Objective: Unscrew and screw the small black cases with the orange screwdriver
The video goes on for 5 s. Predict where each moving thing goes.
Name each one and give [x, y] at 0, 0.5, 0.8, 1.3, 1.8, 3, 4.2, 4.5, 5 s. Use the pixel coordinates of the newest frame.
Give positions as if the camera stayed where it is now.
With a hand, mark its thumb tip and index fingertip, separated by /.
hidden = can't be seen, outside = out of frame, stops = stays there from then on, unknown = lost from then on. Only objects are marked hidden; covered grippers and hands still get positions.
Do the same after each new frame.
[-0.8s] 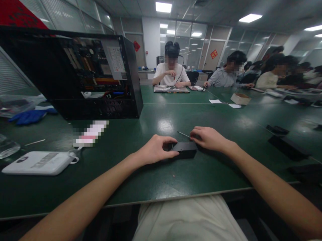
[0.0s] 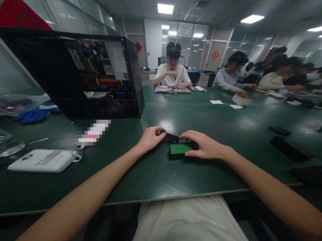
small black case with green circuit board: [181, 151] [182, 151] [182, 152] [181, 152] [179, 150] [212, 114] [254, 127] stops
flat black case lid: [170, 138] [170, 140] [169, 139] [170, 140] [170, 140] [169, 140] [174, 140] [179, 139] [181, 138]
left hand: [166, 134]/[166, 132] [165, 136]/[164, 135] [162, 134]/[163, 134] [161, 130]/[162, 134] [174, 157]/[176, 147] [168, 140]/[169, 132] [170, 138]/[172, 139] [175, 136]/[177, 135] [176, 137]/[178, 135]
right hand: [186, 156]/[180, 139] [185, 161]/[178, 143] [185, 162]/[177, 144] [184, 161]/[177, 143] [182, 161]/[180, 146] [213, 119]/[215, 113] [189, 128]/[187, 126] [179, 130]/[176, 137] [182, 136]/[177, 136]

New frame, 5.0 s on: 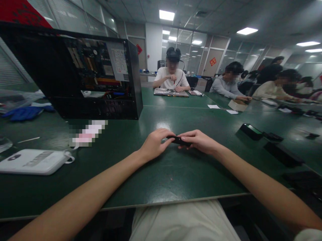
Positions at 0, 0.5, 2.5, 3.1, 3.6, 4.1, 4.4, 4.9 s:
flat black case lid: [180, 141] [179, 141] [249, 127] [250, 129] stops
small black case with green circuit board: [283, 155] [283, 155] [283, 155] [283, 155] [283, 155] [283, 155] [280, 154] [198, 143]
flat black case lid: [285, 151] [285, 151] [285, 151] [285, 151] [285, 151] [285, 151] [281, 150] [197, 138]
left hand: [174, 139]/[176, 138] [174, 140]/[175, 140] [173, 143]/[177, 143] [173, 145]/[177, 145] [175, 148]/[178, 148] [174, 149]/[177, 149] [175, 150]/[178, 150] [178, 152]/[180, 135]
right hand: [180, 139]/[175, 139] [182, 143]/[176, 139] [246, 127]/[249, 125] unknown

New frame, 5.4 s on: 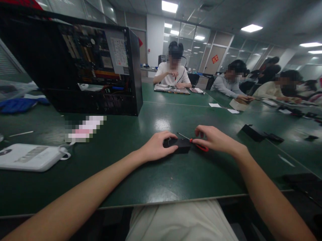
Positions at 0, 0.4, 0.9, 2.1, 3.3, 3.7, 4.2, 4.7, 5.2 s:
orange and black screwdriver: [196, 143] [193, 141] [194, 133] [193, 121] [191, 124] [187, 128] [186, 130] [184, 132] [185, 129]
left hand: [177, 147]/[178, 140] [185, 147]/[185, 140] [185, 149]/[185, 141] [182, 149]/[184, 140] [178, 151]/[182, 144] [174, 154]/[181, 143] [177, 154]/[181, 143] [174, 154]/[179, 145] [180, 153]/[181, 145]
right hand: [193, 143]/[195, 138] [194, 147]/[194, 144] [193, 135]/[192, 133] [190, 119]/[191, 117] [188, 119]/[186, 116] [183, 124]/[181, 120] [183, 125]/[181, 122] [181, 127]/[174, 125] [184, 138]/[176, 134]

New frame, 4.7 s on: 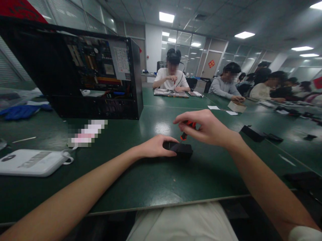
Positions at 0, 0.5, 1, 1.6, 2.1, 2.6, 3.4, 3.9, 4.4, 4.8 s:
orange and black screwdriver: [186, 132] [187, 131] [187, 133] [183, 131] [198, 137] [224, 147] [219, 148] [218, 150] [212, 153] [208, 155]
left hand: [176, 156]/[181, 146] [182, 154]/[182, 146] [184, 154]/[183, 146] [179, 154]/[180, 145] [188, 155]/[188, 147] [189, 160]/[190, 151] stops
right hand: [182, 128]/[176, 126] [185, 138]/[178, 135] [187, 133]/[182, 133] [181, 135]/[178, 135] [198, 141]/[193, 142] [228, 153]/[217, 151] [219, 153]/[212, 152] [217, 154]/[211, 153] unknown

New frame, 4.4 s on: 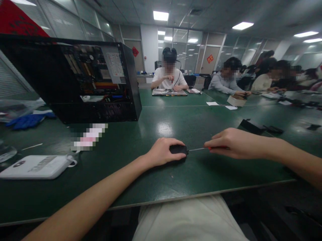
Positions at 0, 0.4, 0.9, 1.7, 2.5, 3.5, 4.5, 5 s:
orange and black screwdriver: [208, 148] [204, 150] [204, 146] [205, 146] [202, 158] [202, 152] [197, 145] [201, 145]
left hand: [186, 156]/[185, 148] [186, 156]/[186, 147] [186, 156]/[185, 146] [185, 155]/[185, 146] [185, 155]/[184, 145] [175, 157]/[177, 146] [177, 161]/[181, 148] [177, 162]/[181, 149]

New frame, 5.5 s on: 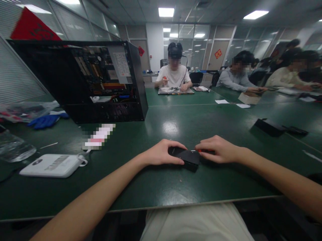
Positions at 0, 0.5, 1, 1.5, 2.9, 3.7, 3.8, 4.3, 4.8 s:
orange and black screwdriver: [201, 151] [199, 147] [192, 150] [189, 149] [187, 145] stops
flat black case lid: [186, 155] [186, 153] [186, 155] [187, 155] [191, 151] [173, 143] [173, 142] [172, 142] [176, 144]
left hand: [185, 165]/[188, 152] [181, 163]/[184, 150] [181, 163]/[185, 151] [181, 163]/[185, 150] [185, 158]/[186, 146] [170, 135]/[169, 135] [168, 135]/[168, 134] [168, 136]/[170, 135] [174, 143]/[177, 142]
right hand: [202, 155]/[195, 153] [202, 152]/[195, 150] [201, 154]/[187, 151] [198, 153]/[187, 151] [199, 161]/[192, 146] [188, 171]/[185, 150] [187, 170]/[183, 151] [187, 165]/[183, 150] [188, 166]/[184, 149]

